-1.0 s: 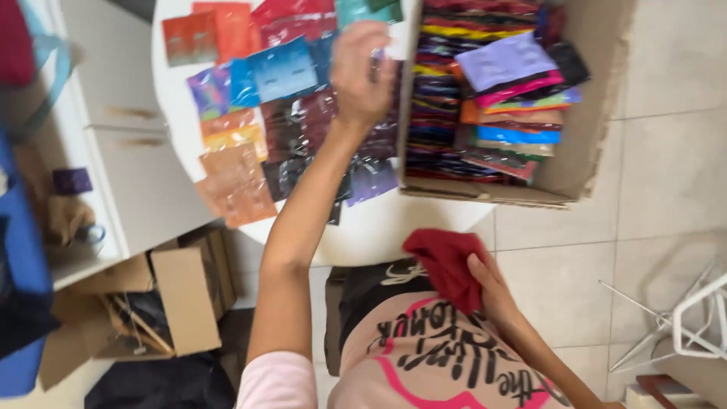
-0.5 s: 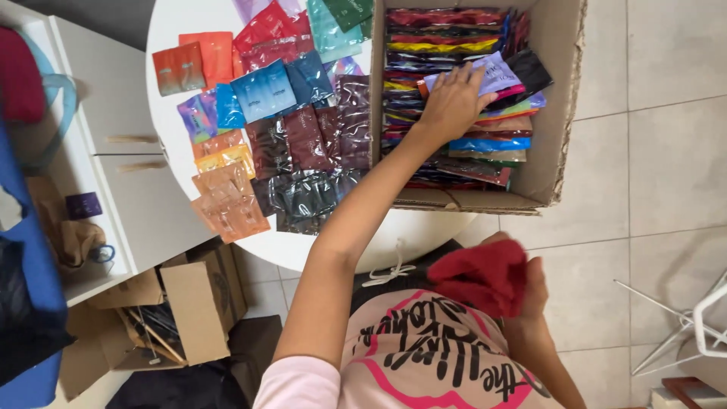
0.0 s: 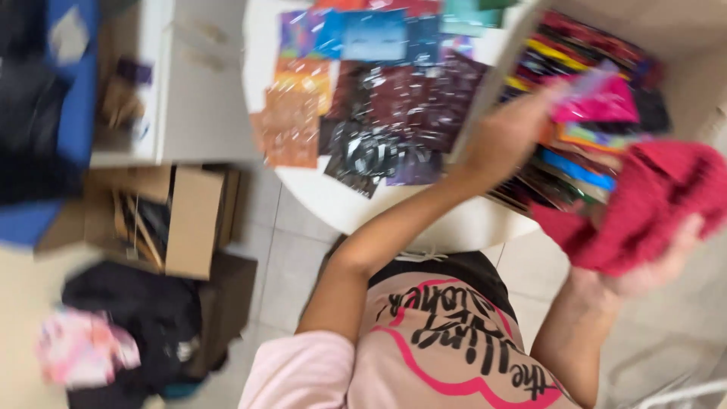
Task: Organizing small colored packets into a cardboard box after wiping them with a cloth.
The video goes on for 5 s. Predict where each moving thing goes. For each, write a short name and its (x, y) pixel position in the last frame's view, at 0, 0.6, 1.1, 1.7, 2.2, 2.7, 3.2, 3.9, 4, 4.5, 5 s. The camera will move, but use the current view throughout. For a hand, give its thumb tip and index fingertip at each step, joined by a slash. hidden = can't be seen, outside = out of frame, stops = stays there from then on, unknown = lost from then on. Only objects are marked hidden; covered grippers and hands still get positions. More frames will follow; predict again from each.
red cloth: (642, 207) (554, 159) (562, 184) (385, 234) (387, 261) (516, 286) (502, 305) (640, 257) (664, 205) (460, 191) (400, 228)
lavender packet: (582, 86) (493, 194) (482, 212) (380, 239) (323, 175) (415, 191) (406, 194) stops
hot pink packet: (600, 100) (600, 100) (600, 100) (600, 100) (600, 100) (600, 100) (595, 99) (594, 104) (568, 162) (471, 133) (398, 151)
left hand: (543, 109)/(568, 81) (479, 188)/(502, 167) (441, 190)/(458, 179) (406, 198)/(426, 199) (300, 179)/(307, 183) (396, 189)/(400, 198) (560, 115)/(575, 97) (592, 119)/(593, 84) (571, 168)/(576, 142) (425, 188)/(444, 167) (379, 186)/(388, 180)
right hand: (693, 221)/(666, 192) (510, 205)/(531, 174) (558, 188)/(557, 168) (386, 259)/(387, 239) (385, 265)/(381, 248) (539, 277)/(546, 282) (518, 282)/(503, 282) (691, 275)/(691, 241) (676, 247)/(684, 213) (444, 240)/(439, 188) (395, 236)/(395, 193)

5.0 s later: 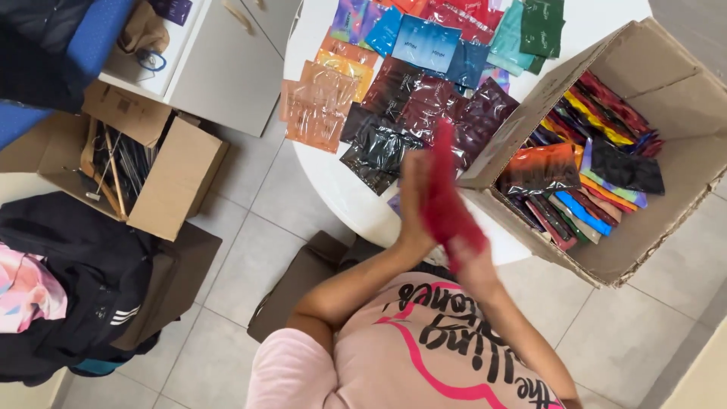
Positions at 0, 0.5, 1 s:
red cloth: (450, 210) (380, 213) (510, 231)
hot pink packet: (442, 148) (331, 93) (326, 1)
left hand: (437, 167)/(442, 165) (313, 96)/(315, 101) (367, 22)/outside
right hand: (450, 214)/(447, 178) (397, 209)/(396, 206) (535, 249)/(538, 229)

